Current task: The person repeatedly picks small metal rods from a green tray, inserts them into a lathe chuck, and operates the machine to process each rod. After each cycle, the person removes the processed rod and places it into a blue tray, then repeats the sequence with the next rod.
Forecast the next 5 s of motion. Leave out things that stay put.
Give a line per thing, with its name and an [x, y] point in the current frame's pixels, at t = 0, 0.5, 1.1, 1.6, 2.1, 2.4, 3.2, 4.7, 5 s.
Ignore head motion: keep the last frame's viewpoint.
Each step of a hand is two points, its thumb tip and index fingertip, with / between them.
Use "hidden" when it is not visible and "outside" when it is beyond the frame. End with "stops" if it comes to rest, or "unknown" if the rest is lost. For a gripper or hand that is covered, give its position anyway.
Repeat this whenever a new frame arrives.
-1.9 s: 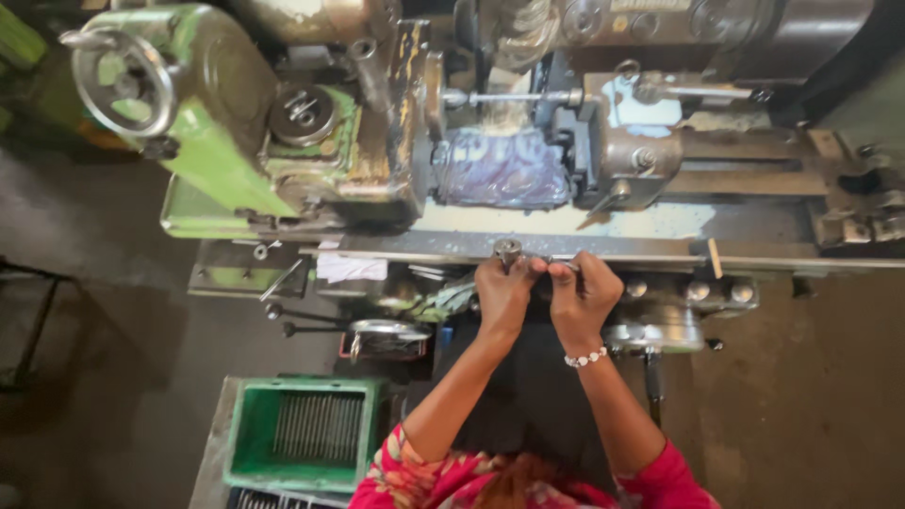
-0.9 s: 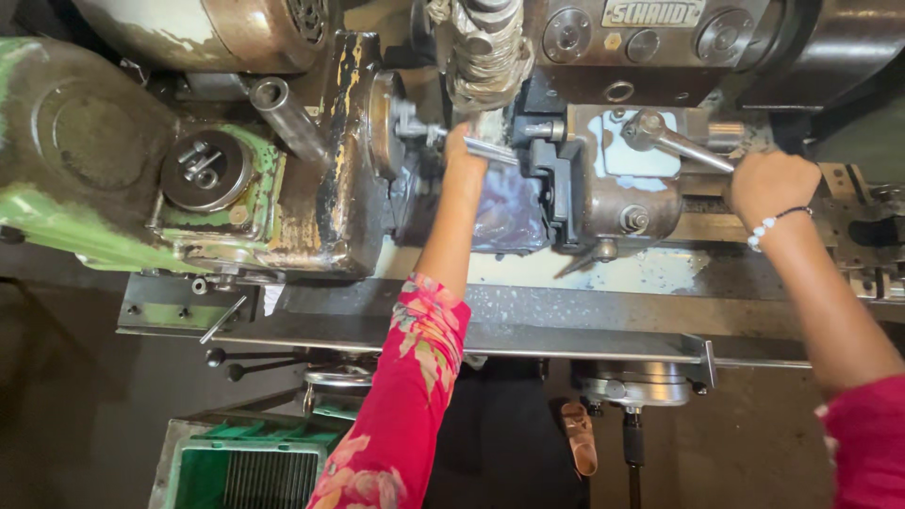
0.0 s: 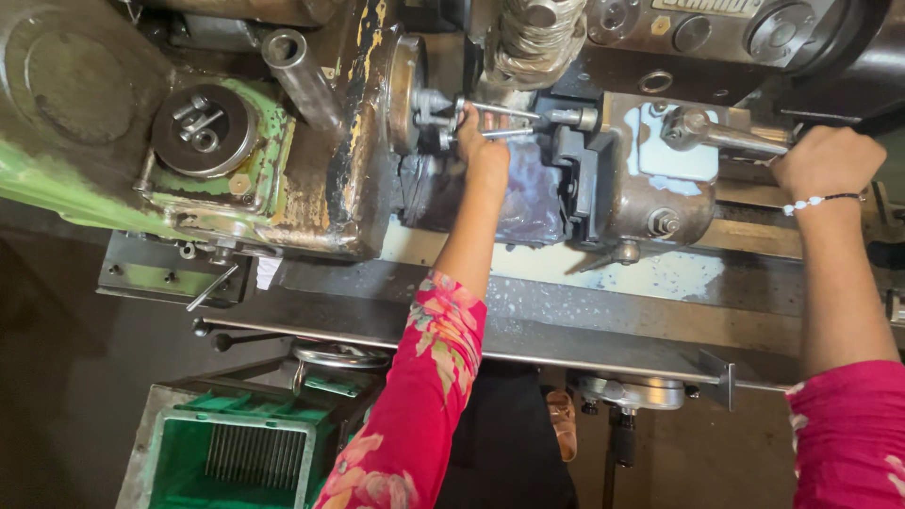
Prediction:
steel rod: [502, 133] [504, 131] [506, 137] [483, 235] outside outside outside [315, 496] [270, 443]
steel rod: [502, 110] [501, 108] [499, 128] [499, 128] [499, 128] [499, 128] [499, 128] hidden hidden
small metal clamp collar: [445, 139] [449, 140] [450, 143] [439, 236] outside outside outside hidden outside
small metal clamp collar: [461, 105] [461, 104] [447, 124] [447, 124] [447, 124] [447, 124] hidden hidden hidden
small tightening key: hidden hidden hidden hidden hidden [451, 503] hidden hidden [578, 492]
tailstock lever with black knob: [742, 140] [750, 139] [757, 143] [796, 200] [796, 200] [796, 200] [796, 200] hidden hidden
left hand: [468, 106]/[469, 109] [472, 108]/[472, 111] [468, 109]/[470, 110] [508, 228]/[479, 221] [468, 497]/[443, 504] outside outside [356, 451]/[345, 450] [303, 424]/[292, 408]
right hand: [775, 161]/[816, 158] [783, 162]/[822, 161] [791, 156]/[841, 144] [606, 397]/[596, 372] [519, 428]/[510, 422] [461, 495]/[451, 508] [479, 487]/outside [551, 489]/[562, 484] [576, 493]/[583, 492]

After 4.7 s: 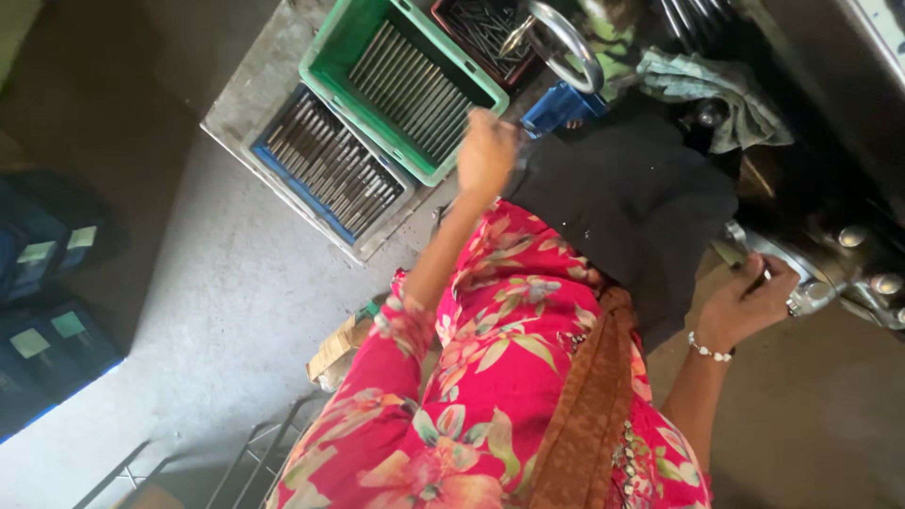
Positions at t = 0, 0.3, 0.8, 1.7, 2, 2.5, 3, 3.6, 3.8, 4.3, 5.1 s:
steel rod: [495, 124] [409, 63] [368, 63] hidden hidden hidden hidden hidden hidden hidden hidden
steel rod: hidden hidden hidden hidden [338, 209] [398, 185] [680, 212] [700, 222] [738, 235] [693, 231] [615, 264]
small metal clamp collar: hidden [716, 254] [686, 288] [646, 251] [652, 251] [645, 236] [747, 189] [720, 217] [738, 229] [702, 235] [641, 198]
small tightening key: hidden [740, 278] [708, 309] [679, 267] [683, 266] [675, 253] [774, 218] [726, 259] [729, 244] [677, 245] [714, 244]
left hand: [506, 130]/[492, 122] [416, 82]/[416, 55] [397, 68]/[372, 44] [368, 221]/[342, 208] [365, 217]/[346, 204] [408, 190]/[406, 182] [704, 202]/[716, 189] [699, 212]/[716, 210] [736, 252]/[748, 207] [684, 236]/[697, 205] [642, 214]/[629, 211]
right hand: [757, 254]/[760, 258] [740, 277]/[745, 280] [710, 306]/[717, 311] [675, 261]/[682, 268] [680, 261]/[684, 265] [672, 245]/[678, 252] [776, 240]/[769, 233] [722, 255]/[740, 253] [754, 263]/[728, 253] [708, 231]/[684, 256] [699, 250]/[733, 257]

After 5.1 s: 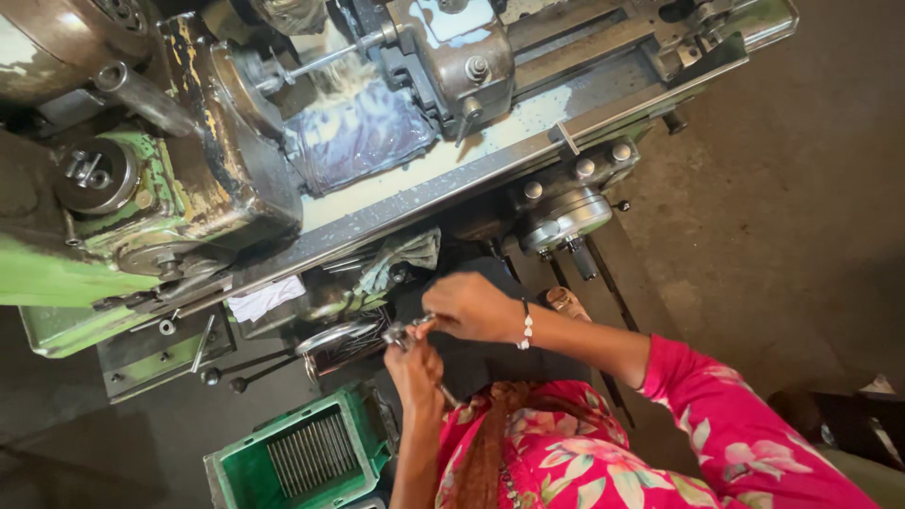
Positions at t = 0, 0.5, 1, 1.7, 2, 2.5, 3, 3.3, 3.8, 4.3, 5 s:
steel rod: [322, 61] [322, 61] [322, 61] [373, 72] [376, 67] [360, 66] [360, 64] [366, 70] [285, 39] [373, 330] [378, 376]
steel rod: [428, 376] [393, 288] [339, 65] [352, 35] [341, 7] [324, 9] [324, 1] [320, 12] stops
small metal clamp collar: [396, 335] [354, 246] [273, 77] [301, 17] [308, 4] [292, 15] [290, 14] [283, 24] stops
small metal clamp collar: [288, 76] [288, 76] [288, 76] [321, 84] [332, 87] [321, 93] [319, 91] [317, 92] [272, 68] [376, 327] [381, 369]
small tightening key: [424, 321] [413, 234] hidden hidden hidden hidden hidden hidden hidden hidden [413, 340]
left hand: [421, 329]/[417, 335] [393, 234]/[396, 254] [339, 66]/[342, 64] [346, 42]/[345, 46] [343, 52]/[341, 51] [327, 57]/[332, 58] [323, 56]/[327, 56] [325, 61]/[330, 56] [295, 70]/[287, 73] [396, 315]/[385, 335] [400, 349]/[384, 369]
right hand: [426, 330]/[439, 312] [406, 230]/[438, 235] outside outside outside outside outside outside [540, 198]/[552, 201] [466, 277]/[458, 285] [412, 324]/[412, 340]

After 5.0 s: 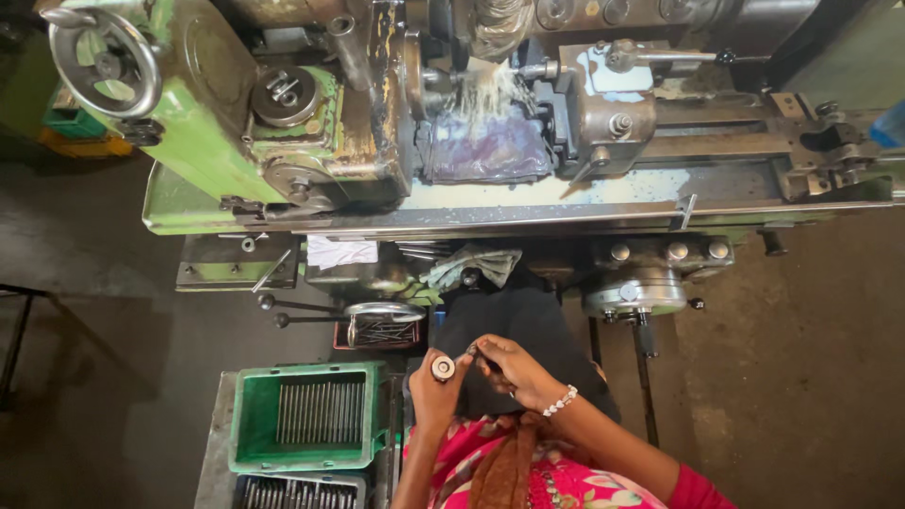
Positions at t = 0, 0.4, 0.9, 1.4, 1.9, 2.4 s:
steel rod: [443, 370] [438, 381] [448, 346] [491, 392] [392, 382] [337, 390]
small metal clamp collar: [443, 368] [466, 385] [461, 349] [464, 359] [525, 358] [538, 362]
small tightening key: [478, 353] [496, 372] [497, 332] [487, 349] [558, 350] [573, 353]
left hand: [467, 355]/[446, 368] [488, 374]/[464, 381] [476, 333]/[465, 348] [459, 328]/[477, 346] [400, 380]/[395, 374] [344, 387]/[337, 379]
right hand: [482, 339]/[477, 353] [498, 353]/[494, 372] [487, 331]/[497, 347] [479, 349]/[485, 340] [545, 348]/[554, 347] [565, 356]/[570, 354]

